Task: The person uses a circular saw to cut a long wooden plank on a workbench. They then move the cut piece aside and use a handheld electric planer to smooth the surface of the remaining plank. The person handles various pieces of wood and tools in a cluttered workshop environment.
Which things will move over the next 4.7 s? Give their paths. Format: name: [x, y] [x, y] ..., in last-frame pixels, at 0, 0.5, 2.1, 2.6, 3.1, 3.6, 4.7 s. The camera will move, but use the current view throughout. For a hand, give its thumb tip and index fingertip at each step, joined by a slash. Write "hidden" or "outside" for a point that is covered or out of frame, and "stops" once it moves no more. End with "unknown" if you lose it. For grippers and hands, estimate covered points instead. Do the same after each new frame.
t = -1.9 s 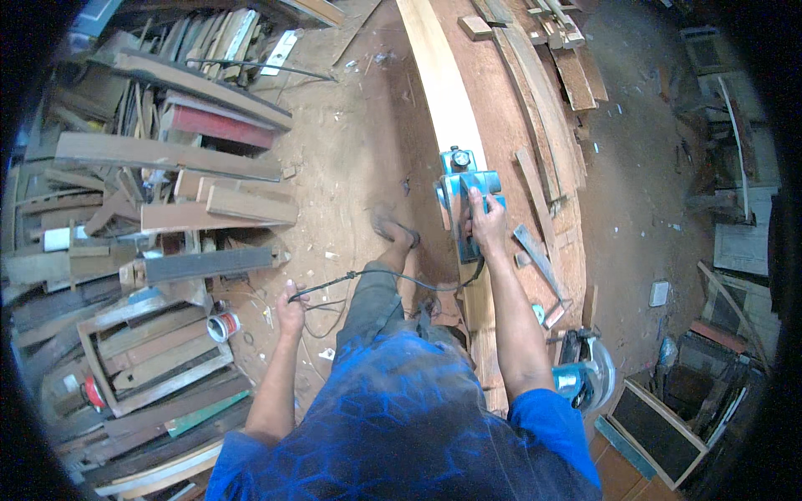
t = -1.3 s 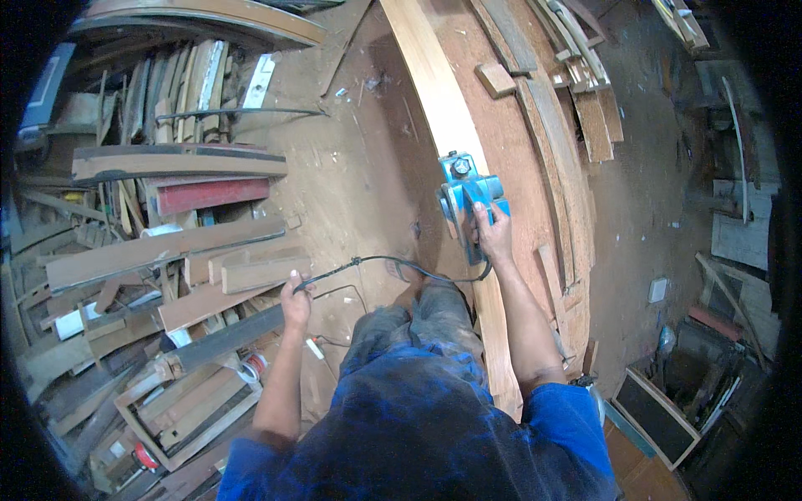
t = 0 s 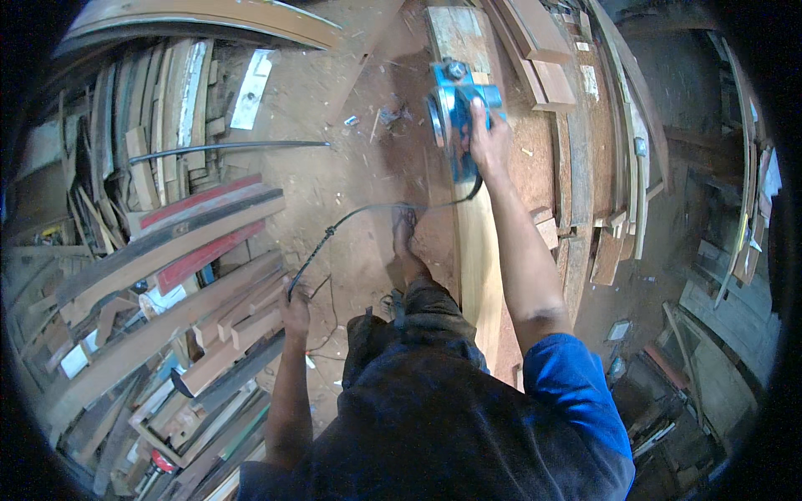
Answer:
blue electric hand planer: [461, 118] [459, 92] [467, 426] [466, 448] [466, 436] [472, 403] [471, 177]
black power cord: [330, 232] [323, 235] [401, 403] [399, 423] [395, 423] [395, 389] [365, 273]
left hand: [288, 281]/[306, 287] [291, 293]/[305, 292] [359, 405]/[367, 402] [379, 425]/[383, 421] [367, 425]/[373, 416] [360, 397]/[366, 395] [365, 304]/[361, 305]
right hand: [476, 103]/[472, 118] [466, 66]/[462, 86] [474, 432]/[469, 427] [469, 454]/[466, 451] [470, 443]/[466, 439] [478, 410]/[472, 405] [480, 164]/[476, 176]

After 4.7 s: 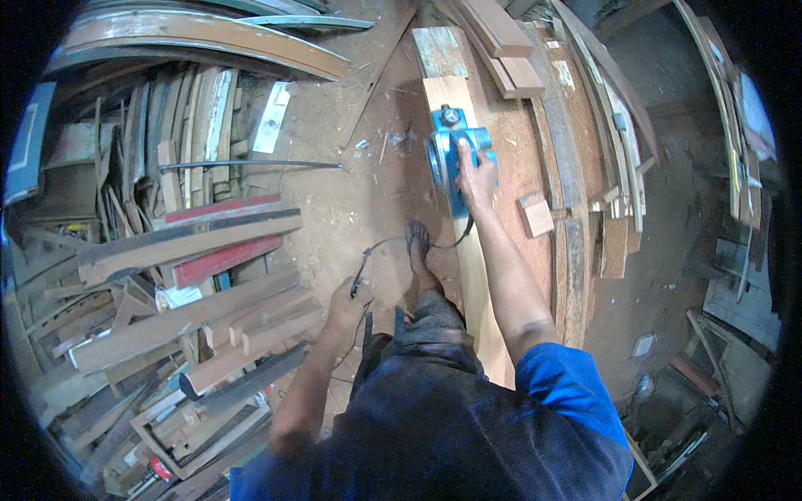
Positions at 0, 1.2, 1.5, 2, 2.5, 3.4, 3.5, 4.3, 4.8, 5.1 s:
blue electric hand planer: [459, 158] [470, 290] [480, 376] [481, 443] [484, 462] [493, 337] [487, 301] [455, 80] [475, 150] [491, 265]
black power cord: [367, 253] [379, 318] [397, 379] [424, 426] [418, 453] [402, 375] [385, 360] [355, 222] [355, 265] [367, 315]
left hand: [367, 281]/[365, 287] [355, 335]/[354, 332] [367, 386]/[364, 382] [397, 421]/[391, 414] [411, 446]/[406, 439] [366, 388]/[362, 381] [355, 371]/[353, 364] [335, 267]/[339, 273] [334, 303]/[339, 307] [348, 345]/[346, 343]
right hand: [463, 143]/[464, 159] [478, 281]/[473, 285] [487, 378]/[483, 377] [482, 452]/[480, 447] [484, 470]/[485, 464] [506, 333]/[500, 334] [501, 295]/[496, 298] [454, 52]/[464, 73] [482, 123]/[481, 140] [508, 251]/[502, 253]

